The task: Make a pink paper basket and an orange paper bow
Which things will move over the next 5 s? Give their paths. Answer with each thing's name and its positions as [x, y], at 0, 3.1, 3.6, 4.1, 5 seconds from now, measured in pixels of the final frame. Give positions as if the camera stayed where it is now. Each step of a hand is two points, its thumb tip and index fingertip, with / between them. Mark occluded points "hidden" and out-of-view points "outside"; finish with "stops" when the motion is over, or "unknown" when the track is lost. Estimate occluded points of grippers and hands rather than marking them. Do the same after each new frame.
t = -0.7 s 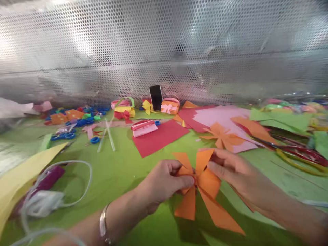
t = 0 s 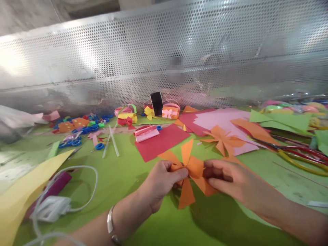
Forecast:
orange paper bow: [188, 171] [188, 171] [189, 173] [178, 160] [180, 162]
scissors with yellow and red handles: [296, 157] [289, 150] hidden hidden [219, 179]
left hand: [196, 172]/[188, 175] [192, 172]/[184, 175] [190, 175]/[191, 172] [179, 161]/[178, 163] [182, 164]/[183, 163]
right hand: [203, 179]/[193, 169] [296, 152]/[292, 149] unknown

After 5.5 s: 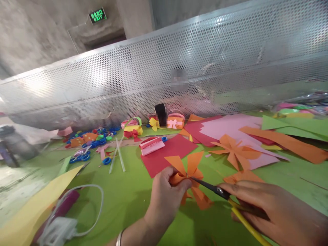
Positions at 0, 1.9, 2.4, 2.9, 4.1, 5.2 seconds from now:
orange paper bow: [188, 178] [194, 183] [193, 182] [193, 185] [197, 189] [221, 228]
scissors with yellow and red handles: [233, 202] hidden [241, 209] [245, 215] [257, 205] hidden
left hand: [191, 182]/[193, 174] [190, 184]/[189, 184] [194, 185]/[188, 182] [192, 184]/[190, 187] [199, 192]/[197, 182] [228, 236]/[224, 220]

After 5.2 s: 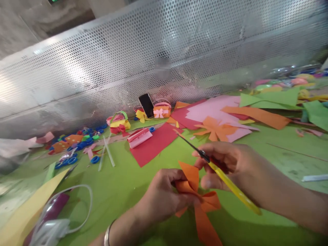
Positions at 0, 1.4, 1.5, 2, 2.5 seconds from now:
orange paper bow: [199, 199] [180, 170] [183, 169] [199, 187] [190, 179]
scissors with yellow and red handles: hidden [243, 136] [230, 140] stops
left hand: [204, 204]/[202, 192] [178, 161]/[176, 162] [180, 162]/[178, 161] [196, 186]/[197, 188] [180, 158]/[184, 162]
right hand: [198, 180]/[196, 164] [226, 126]/[221, 128] [209, 143]/[204, 140] [202, 182]/[196, 168] [191, 174]/[187, 158]

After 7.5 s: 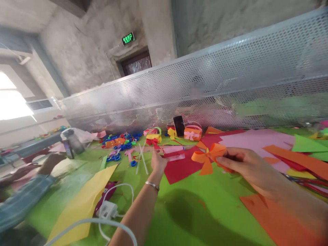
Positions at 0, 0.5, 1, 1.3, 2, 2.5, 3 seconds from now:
orange paper bow: [204, 162] [199, 165] [202, 171] [202, 170] [198, 170] [194, 171] [202, 175]
pink and red paper basket: [174, 153] [188, 150] [194, 159] [194, 157] [193, 160] [190, 159] [201, 165]
left hand: [165, 151]/[162, 151] [188, 161]/[179, 155] [195, 172]/[186, 157] [202, 183]/[193, 158] [199, 170]/[193, 160] [194, 168]/[189, 160] [203, 177]/[199, 168]

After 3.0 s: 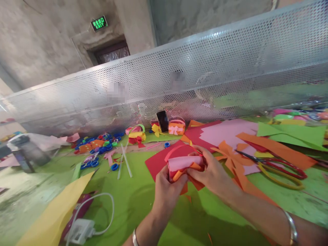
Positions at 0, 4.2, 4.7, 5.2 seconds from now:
orange paper bow: [186, 172] [191, 179] [187, 173] [189, 175]
left hand: [187, 174]/[183, 165] [191, 181]/[183, 166] [187, 171]/[177, 161] [189, 177]/[180, 163]

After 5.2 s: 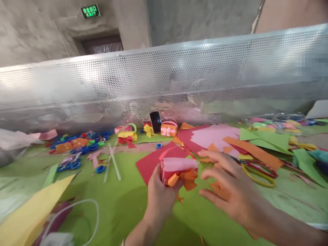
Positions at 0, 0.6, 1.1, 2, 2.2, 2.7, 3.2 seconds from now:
orange paper bow: [183, 178] [183, 180] [184, 182] [177, 174] [176, 173] [174, 175] [174, 177]
left hand: [183, 179]/[174, 165] [184, 182]/[177, 166] [186, 184]/[181, 169] [184, 178]/[174, 168] [183, 178]/[173, 167] [176, 172]/[166, 165] [175, 173]/[165, 166]
right hand: [203, 183]/[204, 179] [189, 174]/[181, 158] [191, 171]/[184, 154] [200, 151]/[198, 153] [191, 167]/[189, 161] [186, 178]/[183, 166] [186, 182]/[183, 170]

